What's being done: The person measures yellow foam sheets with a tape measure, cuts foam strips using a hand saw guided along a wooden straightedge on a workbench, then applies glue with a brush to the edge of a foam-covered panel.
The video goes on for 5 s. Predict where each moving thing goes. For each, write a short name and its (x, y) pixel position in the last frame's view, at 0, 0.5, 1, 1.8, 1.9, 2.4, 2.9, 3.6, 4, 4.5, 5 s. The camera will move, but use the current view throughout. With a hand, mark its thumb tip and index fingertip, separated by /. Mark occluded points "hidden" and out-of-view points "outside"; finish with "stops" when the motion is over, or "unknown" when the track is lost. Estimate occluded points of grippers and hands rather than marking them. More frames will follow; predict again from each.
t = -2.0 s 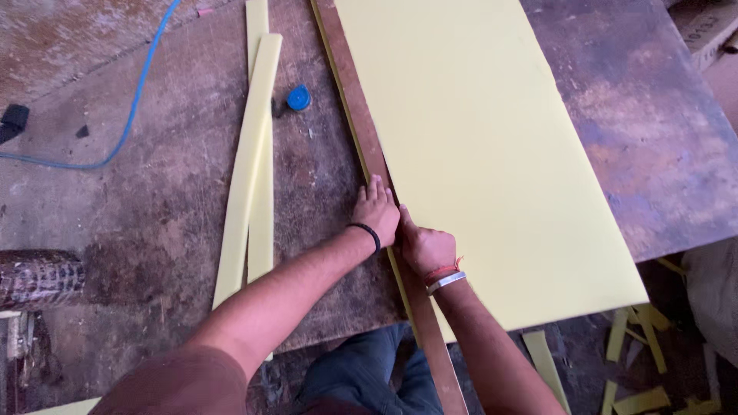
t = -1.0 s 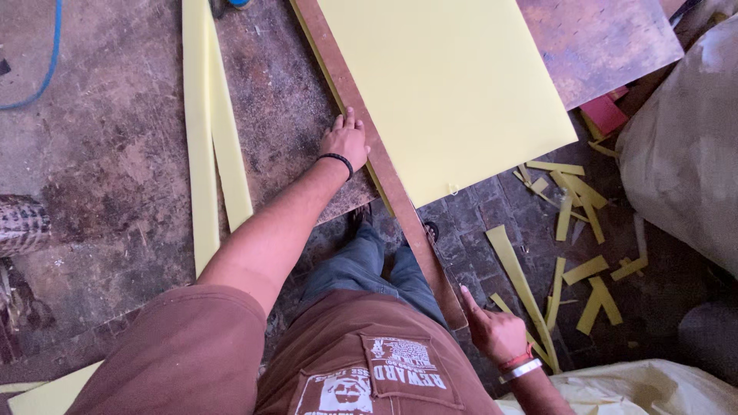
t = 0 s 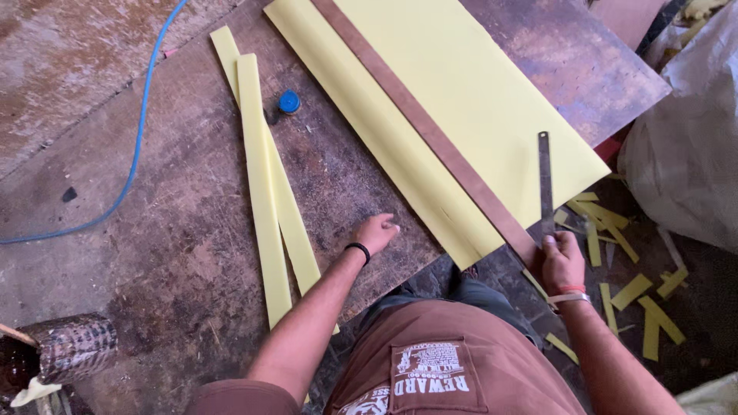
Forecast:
long wooden straightedge: (421, 121) (446, 95) (446, 128) stops
metal saw blade: (545, 187) (521, 130) (394, 148) (352, 208) (352, 208) hidden hidden hidden hidden hidden hidden
yellow foam strip: (371, 129) (354, 119) (264, 147) (250, 209) stops
crusty glue can: (58, 352) (58, 352) (58, 352) (58, 352) (58, 352) (58, 352) (32, 319) outside outside outside outside
wooden-handled glue brush: (16, 334) (16, 334) (16, 334) (16, 334) (16, 334) (16, 334) (24, 287) outside outside outside outside
left hand: (398, 229)/(390, 215) (427, 199)/(404, 200) (304, 274)/(283, 266) (228, 398)/(220, 392) outside outside (39, 332)/(83, 333) outside outside outside outside
right hand: (546, 234)/(547, 234) (544, 183)/(546, 183) (428, 166)/(429, 170) (296, 301)/(293, 292) (276, 313)/(273, 304) (91, 340)/(84, 335) (23, 308)/(33, 272) outside outside outside outside

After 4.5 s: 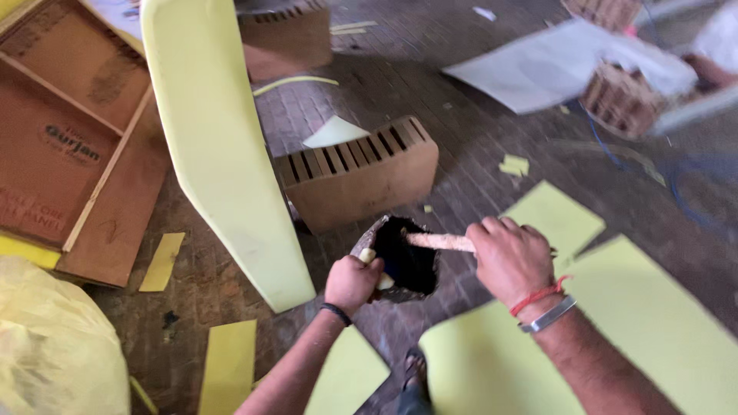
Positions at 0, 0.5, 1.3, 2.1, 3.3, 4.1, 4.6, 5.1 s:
crusty glue can: (397, 258) (356, 118) (291, 29) (257, 40) (316, 139) (315, 143) (305, 143) (288, 115)
wooden-handled glue brush: (452, 242) (397, 91) (305, 10) (223, 16) (272, 83) (282, 110) (285, 84) (261, 81)
left hand: (379, 260)/(376, 284) (340, 122)/(339, 143) (279, 47)/(292, 61) (253, 58)/(270, 75) (324, 149)/(338, 163) (319, 157)/(333, 168) (311, 159)/(322, 170) (294, 131)/(307, 144)
right hand: (479, 248)/(478, 243) (417, 93)/(419, 94) (318, 5)/(311, 2) outside/(220, 0) (259, 61)/(251, 69) (283, 88)/(273, 95) (291, 68)/(276, 73) (267, 58)/(262, 69)

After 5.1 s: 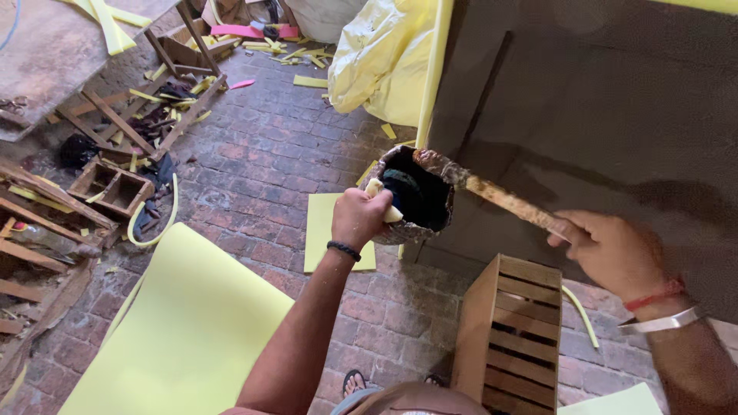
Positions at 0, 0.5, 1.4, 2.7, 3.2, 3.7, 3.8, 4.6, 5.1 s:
crusty glue can: (409, 195) (441, 174) (442, 111) (476, 158) (503, 160) (484, 157) (472, 159) (509, 171) (540, 180)
wooden-handled glue brush: (503, 199) (538, 186) (547, 94) (615, 93) (687, 102) (633, 82) (556, 76) (701, 136) (693, 136)
left hand: (387, 193)/(382, 214) (415, 166)/(407, 190) (412, 116)/(416, 145) (446, 147)/(444, 172) (474, 148)/(472, 174) (452, 149)/(454, 174) (445, 152)/(446, 177) (479, 157)/(474, 185) (514, 163)/(503, 194)
right hand: (556, 225)/(550, 222) (597, 215)/(593, 207) (598, 132)/(601, 119) (629, 152)/(637, 143) (704, 162)/(711, 157) (654, 133)/(669, 128) (586, 128)/(595, 122) (663, 194)/(670, 193) (685, 211)/(704, 216)

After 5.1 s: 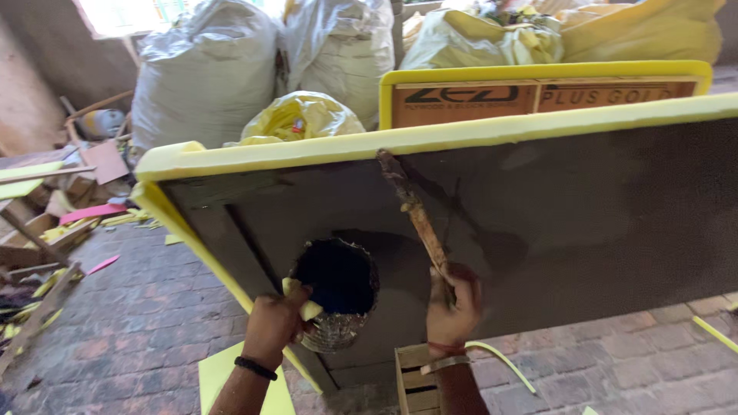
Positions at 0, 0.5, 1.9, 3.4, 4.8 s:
crusty glue can: (334, 293) (368, 285) (300, 298) (264, 347) outside
wooden-handled glue brush: (420, 221) (562, 204) (410, 205) (350, 196) outside
left hand: (306, 288)/(307, 319) (337, 280)/(339, 311) (269, 302)/(276, 323) (233, 352)/(239, 381) outside
right hand: (445, 276)/(455, 275) (542, 263)/(538, 268) (448, 235)/(454, 227) (386, 223)/(380, 220) outside

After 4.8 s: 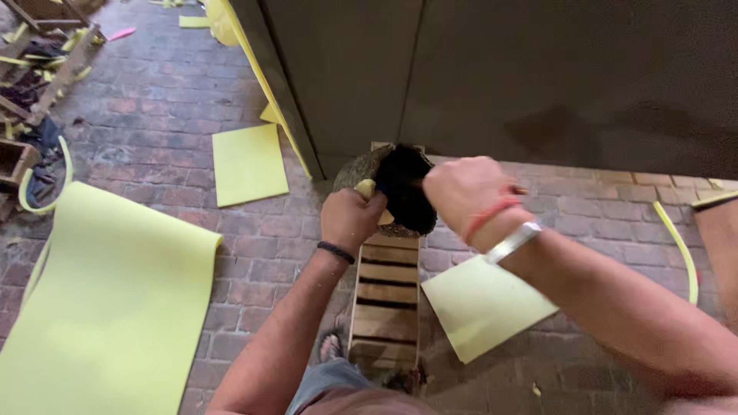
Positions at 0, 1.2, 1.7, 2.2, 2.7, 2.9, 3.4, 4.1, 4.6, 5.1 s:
crusty glue can: (390, 190) (505, 191) (494, 175) (445, 128) (433, 72) (433, 53) (409, 38) outside (427, 34) (464, 39)
wooden-handled glue brush: (444, 186) (647, 173) (587, 171) (526, 89) (515, 42) (510, 24) (504, 31) outside outside outside
left hand: (383, 194)/(372, 217) (490, 196)/(471, 219) (486, 186)/(469, 207) (433, 134)/(422, 157) (416, 79)/(415, 108) (415, 61)/(414, 87) (395, 52)/(395, 82) (385, 10)/(393, 39) (404, 44)/(412, 71) (440, 43)/(445, 69)
right hand: (453, 194)/(456, 192) (715, 179)/(717, 156) (600, 172)/(604, 167) (560, 95)/(562, 77) (549, 51)/(554, 33) (558, 32)/(559, 19) (554, 29)/(550, 25) outside outside outside

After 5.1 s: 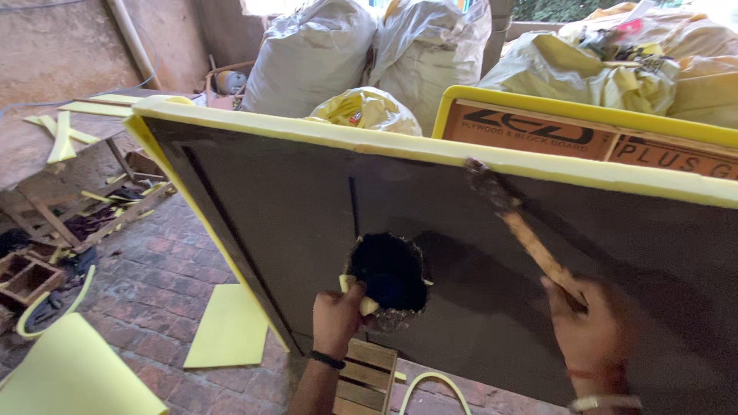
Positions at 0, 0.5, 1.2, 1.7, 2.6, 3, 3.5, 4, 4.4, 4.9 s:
crusty glue can: (386, 281) (420, 280) (451, 294) (476, 295) (523, 320) (543, 325) (548, 331) (516, 315) (487, 307) (429, 321)
wooden-handled glue brush: (525, 235) (539, 240) (541, 246) (634, 273) (624, 272) outside outside (593, 254) (590, 318) (511, 293)
left hand: (360, 283)/(366, 307) (395, 283)/(399, 305) (424, 296)/(425, 322) (451, 294)/(452, 320) (496, 315)/(495, 341) (515, 317)/(515, 344) (520, 324)/(513, 348) (484, 308)/(485, 327) (467, 308)/(451, 322) (410, 324)/(408, 349)
right hand: (536, 274)/(556, 273) (550, 282)/(563, 278) (574, 301)/(560, 305) (632, 322)/(614, 326) (653, 336)/(635, 341) outside outside (616, 293)/(634, 287) (652, 332)/(660, 321) (552, 302)/(559, 292)

